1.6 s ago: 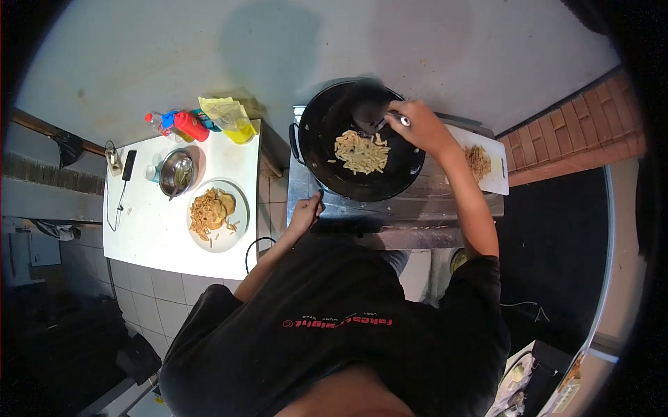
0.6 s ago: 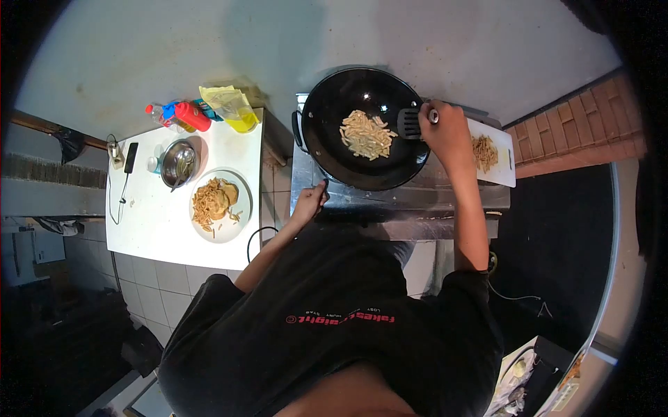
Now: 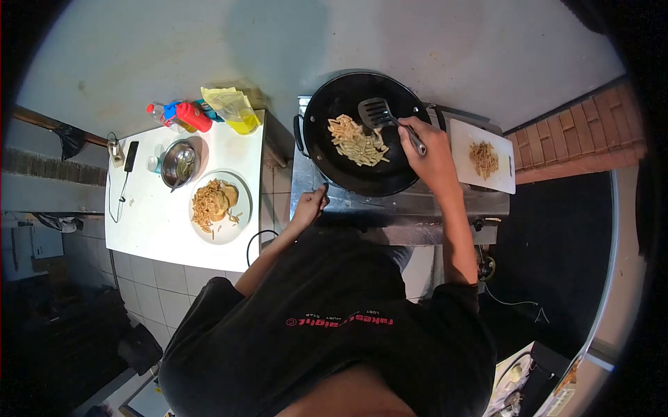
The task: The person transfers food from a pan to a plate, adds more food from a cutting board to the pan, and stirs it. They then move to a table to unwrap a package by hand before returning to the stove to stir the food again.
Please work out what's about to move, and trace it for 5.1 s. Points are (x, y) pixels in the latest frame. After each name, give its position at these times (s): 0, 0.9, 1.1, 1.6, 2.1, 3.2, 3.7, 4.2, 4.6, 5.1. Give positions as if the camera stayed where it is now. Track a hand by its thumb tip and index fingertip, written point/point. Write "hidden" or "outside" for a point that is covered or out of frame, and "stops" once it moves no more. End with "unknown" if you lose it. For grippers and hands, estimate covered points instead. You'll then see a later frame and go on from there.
black slotted spatula: (397, 125) (395, 130) (412, 126) (410, 143) (388, 133) (420, 145) (426, 147) (413, 138) (415, 144) (392, 158)
right hand: (402, 130)/(403, 124) (401, 138)/(403, 134) (417, 138)/(418, 134) (418, 152)/(414, 150) (397, 146)/(395, 140) (435, 158)/(432, 155) (430, 166)/(429, 157) (416, 153)/(416, 150) (420, 148)/(420, 146) (412, 160)/(410, 168)

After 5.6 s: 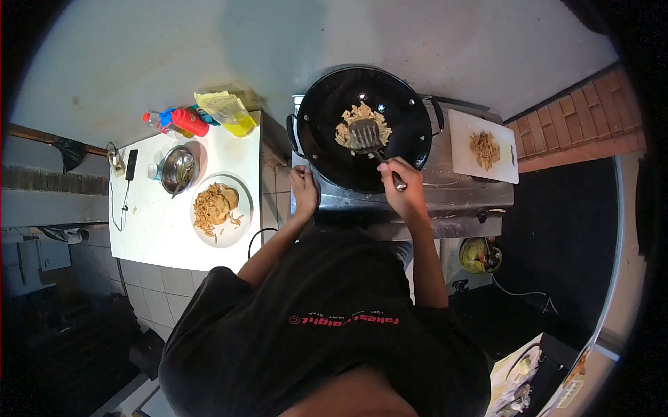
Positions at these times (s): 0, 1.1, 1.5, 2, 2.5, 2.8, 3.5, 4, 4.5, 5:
black slotted spatula: (379, 155) (386, 154) (385, 146) (389, 141) (386, 143) (389, 151) (375, 152) (375, 152) hidden hidden
pale stir-fried food strips: (362, 127) (362, 129) (364, 132) (363, 134) (364, 139) (365, 139) (366, 143) (366, 143) hidden hidden
left hand: (306, 170)/(302, 168) (303, 169)/(304, 166) (305, 170)/(305, 166) (305, 169)/(306, 166) (306, 169)/(307, 166) (307, 169)/(307, 166) (372, 257)/(393, 246) outside outside outside
right hand: (383, 167)/(387, 172) (390, 151)/(389, 165) (390, 149)/(390, 162) (394, 143)/(393, 154) (390, 144)/(395, 156) (403, 163)/(418, 168) (394, 309)/(421, 288) outside outside outside

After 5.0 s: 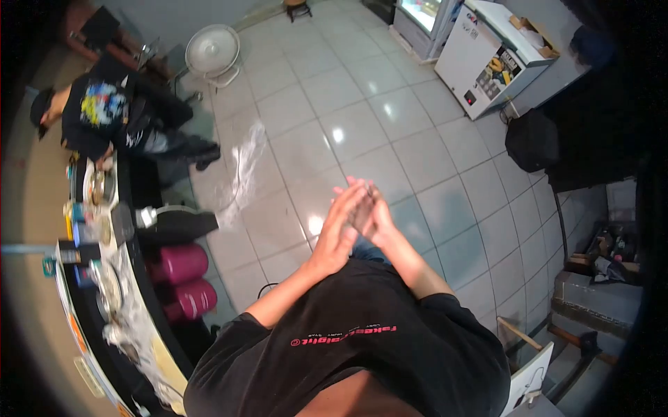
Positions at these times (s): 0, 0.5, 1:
left hand: (348, 222)/(355, 187) (277, 26)/(300, 26) outside
right hand: (368, 182)/(347, 178) (287, 43)/(274, 27) outside

